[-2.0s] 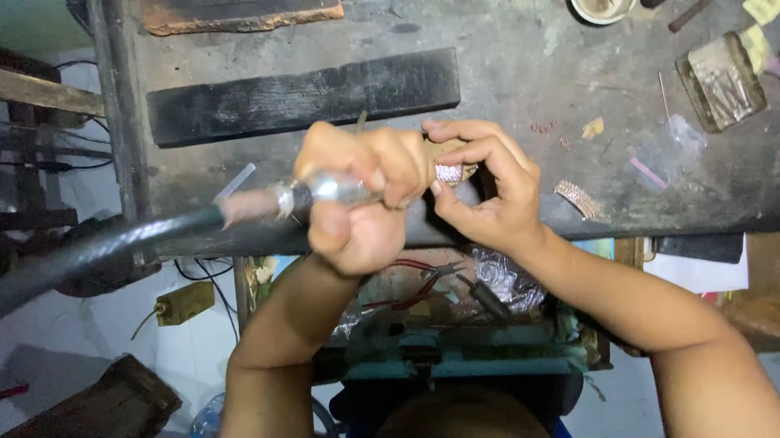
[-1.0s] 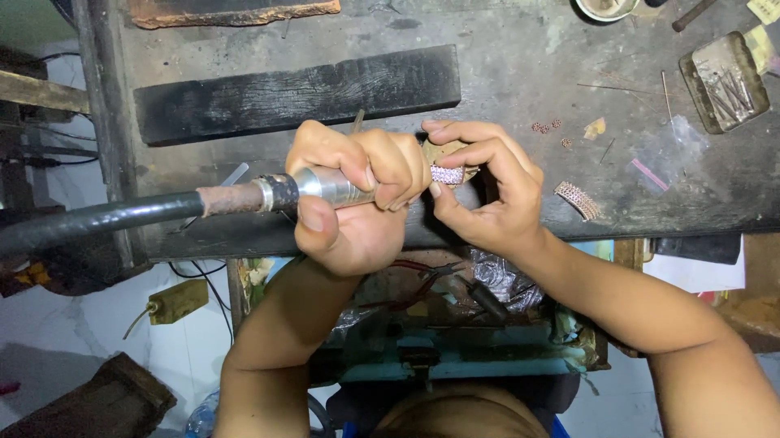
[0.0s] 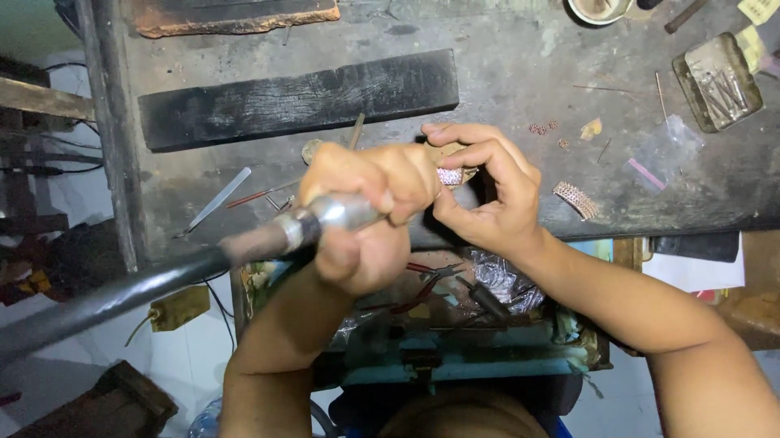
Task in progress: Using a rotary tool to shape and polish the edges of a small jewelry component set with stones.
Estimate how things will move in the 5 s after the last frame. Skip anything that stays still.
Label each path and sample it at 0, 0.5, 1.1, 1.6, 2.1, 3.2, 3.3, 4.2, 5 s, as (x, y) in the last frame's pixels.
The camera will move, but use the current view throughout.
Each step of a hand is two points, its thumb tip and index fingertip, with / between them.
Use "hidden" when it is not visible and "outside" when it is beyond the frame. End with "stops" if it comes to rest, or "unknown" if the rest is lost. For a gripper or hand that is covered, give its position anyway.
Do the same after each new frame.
flex-shaft rotary tool handpiece: (331, 214) (332, 196) (345, 186) (393, 231) (323, 187) (375, 179) (390, 181) (308, 162) (316, 176)
left hand: (343, 236)/(380, 206) (343, 212)/(379, 187) (364, 201)/(393, 180) (425, 247)/(425, 221) (326, 205)/(375, 179) (409, 200)/(417, 170) (424, 201)/(428, 176) (310, 172)/(354, 158) (321, 188)/(366, 171)
right hand: (429, 184)/(444, 164) (431, 183)/(446, 166) (431, 183)/(448, 165) (425, 205)/(448, 166) (432, 182)/(444, 165) (435, 183)/(454, 167) (431, 187)/(455, 168) (432, 181)/(443, 163) (432, 181)/(443, 163)

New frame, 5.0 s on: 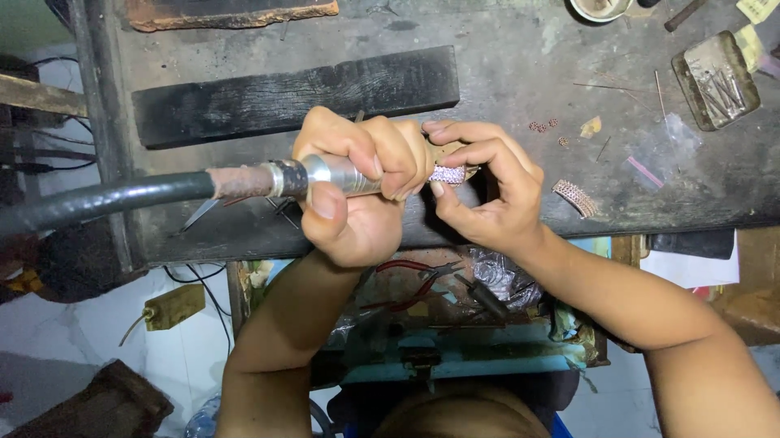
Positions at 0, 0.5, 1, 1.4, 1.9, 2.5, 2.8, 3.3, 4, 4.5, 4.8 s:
flex-shaft rotary tool handpiece: (322, 175) (333, 183) (382, 213) (345, 196) (311, 190) (314, 189) (331, 193) (375, 214) (320, 182) (327, 185) (339, 185)
left hand: (327, 188)/(371, 170) (353, 201)/(383, 179) (417, 229)/(420, 211) (369, 218)/(392, 188) (320, 199)/(363, 186) (325, 199)/(367, 185) (351, 211)/(380, 188) (410, 224)/(420, 207) (332, 197)/(373, 180) (339, 203)/(376, 182) (353, 199)/(384, 180)
right hand: (434, 179)/(445, 162) (434, 181)/(445, 163) (422, 192)/(451, 165) (433, 183)/(446, 164) (433, 179)/(446, 166) (433, 178)/(447, 165) (435, 180)/(447, 165) (422, 195)/(452, 167) (434, 178)/(446, 163) stops

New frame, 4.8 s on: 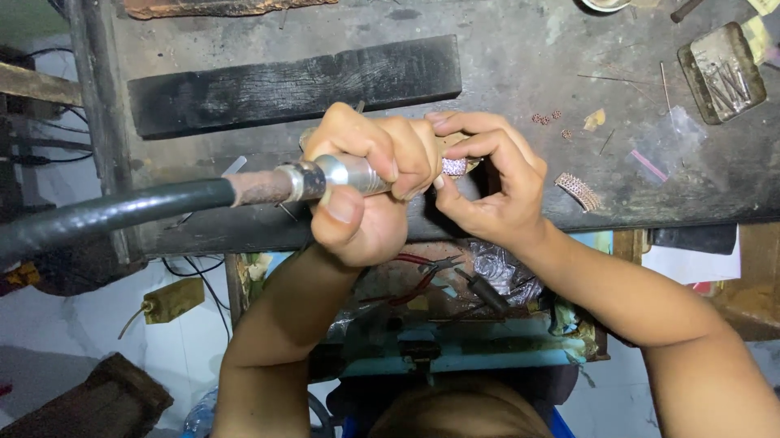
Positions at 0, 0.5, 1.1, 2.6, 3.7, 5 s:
flex-shaft rotary tool handpiece: (340, 174) (386, 215) (300, 180) (371, 185) (315, 160) (318, 173)
left hand: (354, 188)/(386, 170) (429, 211)/(428, 200) (315, 195)/(359, 173) (395, 210)/(408, 187) (323, 174)/(367, 160) (327, 187)/(372, 169)
right hand: (434, 172)/(451, 155) (424, 193)/(454, 156) (437, 169)/(450, 154) stops

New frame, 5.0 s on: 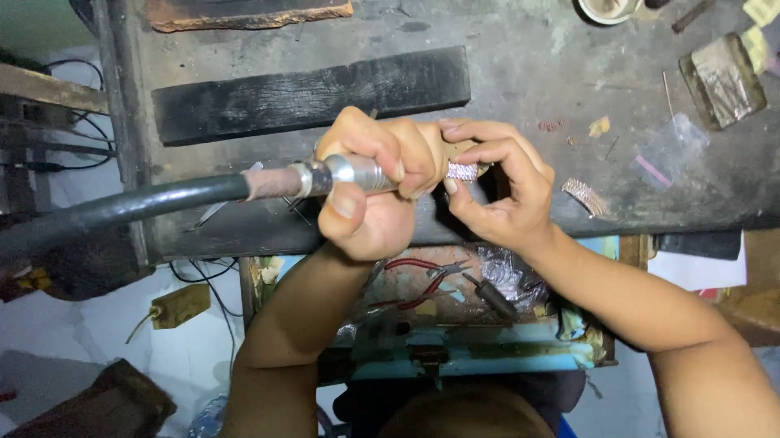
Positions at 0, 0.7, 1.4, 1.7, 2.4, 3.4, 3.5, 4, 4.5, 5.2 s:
flex-shaft rotary tool handpiece: (342, 174) (351, 174) (388, 220) (326, 182) (323, 160) (402, 192) (396, 187) (307, 146) (315, 145) (374, 172)
left hand: (352, 186)/(391, 171) (361, 186)/(396, 173) (423, 232)/(428, 209) (329, 208)/(385, 182) (328, 169)/(372, 163) (430, 216)/(434, 189) (429, 208)/(432, 184) (307, 152)/(357, 150) (316, 147)/(364, 147) (401, 187)/(414, 171)
right hand: (449, 177)/(460, 161) (448, 178)/(460, 160) (436, 192)/(461, 159) (444, 174)/(458, 161) stops

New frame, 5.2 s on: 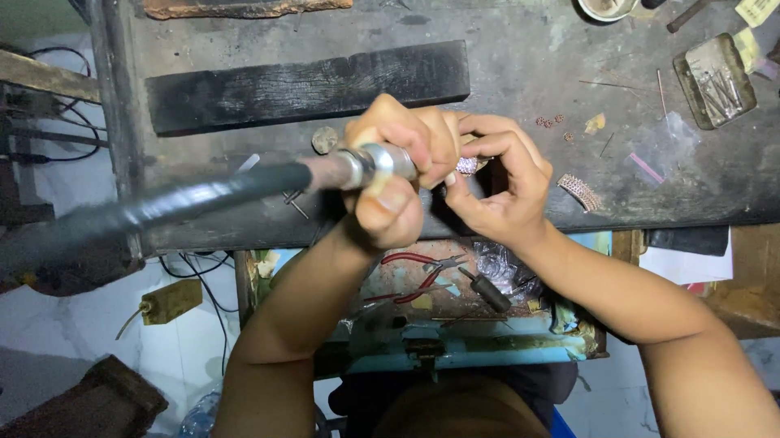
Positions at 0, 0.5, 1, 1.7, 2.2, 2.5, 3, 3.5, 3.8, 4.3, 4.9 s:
flex-shaft rotary tool handpiece: (380, 163) (431, 199) (316, 141) (331, 139) (360, 154) (374, 178) (334, 157) stops
left hand: (408, 178)/(419, 163) (487, 222)/(468, 189) (321, 150)/(368, 145) (334, 144)/(378, 141) (382, 171)/(403, 153) (396, 199)/(415, 173) (339, 167)/(383, 156) (337, 158)/(380, 153) (346, 161)/(386, 153) stops

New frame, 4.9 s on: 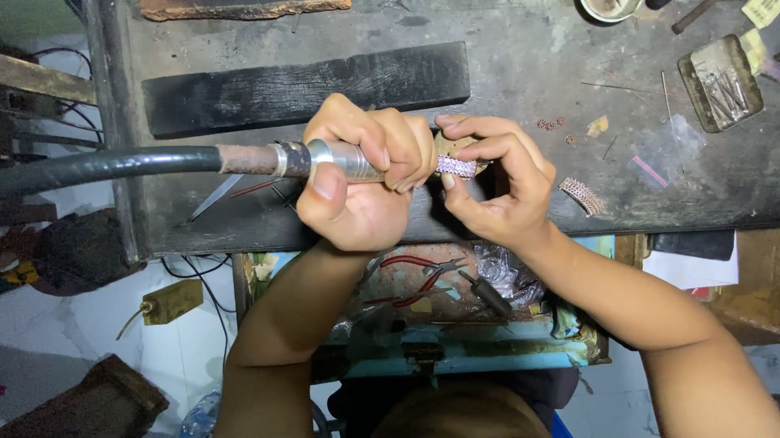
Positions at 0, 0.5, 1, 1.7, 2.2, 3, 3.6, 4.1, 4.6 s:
flex-shaft rotary tool handpiece: (327, 159) (340, 178) (366, 209) (296, 183) (308, 178) (315, 172) (312, 156) (328, 114) (379, 128)
left hand: (335, 168)/(377, 159) (359, 190)/(391, 173) (389, 230)/(416, 198) (295, 191)/(359, 183) (321, 188)/(365, 173) (334, 174)/(371, 167) (324, 153)/(363, 155) (353, 111)/(384, 124) (415, 150)/(415, 138)
right hand: (445, 170)/(461, 156) (448, 171)/(460, 156) (445, 177)/(462, 156) (447, 168)/(458, 154) (453, 164)/(453, 147) (445, 166)/(445, 146) (445, 164)/(445, 150) (444, 166)/(449, 150) (443, 165)/(457, 158)

